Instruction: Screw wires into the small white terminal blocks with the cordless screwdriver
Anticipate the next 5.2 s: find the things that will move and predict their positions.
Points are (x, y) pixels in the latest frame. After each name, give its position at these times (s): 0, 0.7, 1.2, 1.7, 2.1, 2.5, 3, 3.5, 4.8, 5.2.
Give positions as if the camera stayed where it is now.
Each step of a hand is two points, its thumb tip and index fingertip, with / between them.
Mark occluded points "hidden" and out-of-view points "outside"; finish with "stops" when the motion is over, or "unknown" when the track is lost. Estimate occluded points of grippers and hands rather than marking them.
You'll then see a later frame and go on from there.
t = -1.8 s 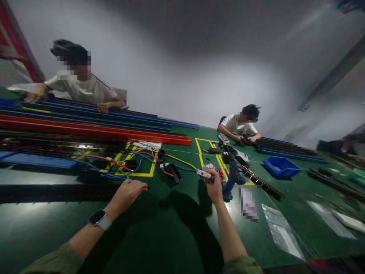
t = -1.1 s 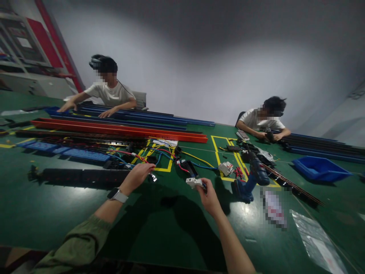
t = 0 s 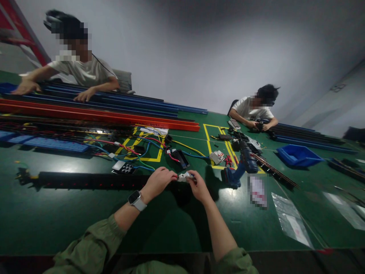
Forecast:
small white terminal block: (185, 177) (189, 175) (190, 175) (189, 174) (188, 174) (188, 174) (189, 173) (187, 168) (187, 165) (187, 165)
long black socket strip with wires: (103, 182) (111, 179) (112, 178) (112, 176) (111, 176) (111, 177) (114, 174) (113, 174) (117, 170) (118, 170)
blue cordless screwdriver: (241, 167) (241, 167) (241, 167) (241, 167) (241, 167) (241, 167) (241, 167) hidden (195, 203) (195, 202)
left hand: (176, 179)/(178, 177) (181, 175)/(182, 174) (181, 174)/(183, 173) (180, 175)/(185, 168) (176, 173)/(177, 174) (184, 178)/(185, 169) (185, 175)/(183, 173) (184, 170)/(181, 168) (183, 165)/(181, 164) (183, 165)/(181, 164)
right hand: (189, 178)/(187, 172) (193, 175)/(191, 169) (191, 178)/(189, 173) (190, 177)/(189, 171) (189, 176)/(188, 171) (189, 176)/(188, 171) (239, 176)/(251, 175) unknown

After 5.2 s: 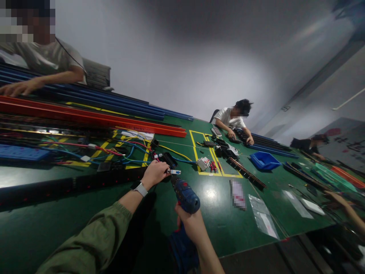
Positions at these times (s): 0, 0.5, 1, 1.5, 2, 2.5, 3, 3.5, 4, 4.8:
long black socket strip with wires: (91, 182) (92, 181) (92, 180) (93, 180) (88, 184) (85, 184) (83, 185) (82, 189) (80, 192) (81, 188)
blue cordless screwdriver: (186, 211) (186, 209) (187, 208) (187, 209) (187, 210) (188, 212) (188, 213) (188, 217) (191, 222) (189, 223)
right hand: (177, 206)/(176, 207) (176, 206)/(177, 208) (178, 205)/(178, 210) (179, 205)/(179, 211) (178, 207)/(178, 209) (178, 208)/(180, 206) (179, 209)/(181, 208) (180, 213)/(181, 213) (182, 216)/(182, 216) (180, 216)/(181, 217)

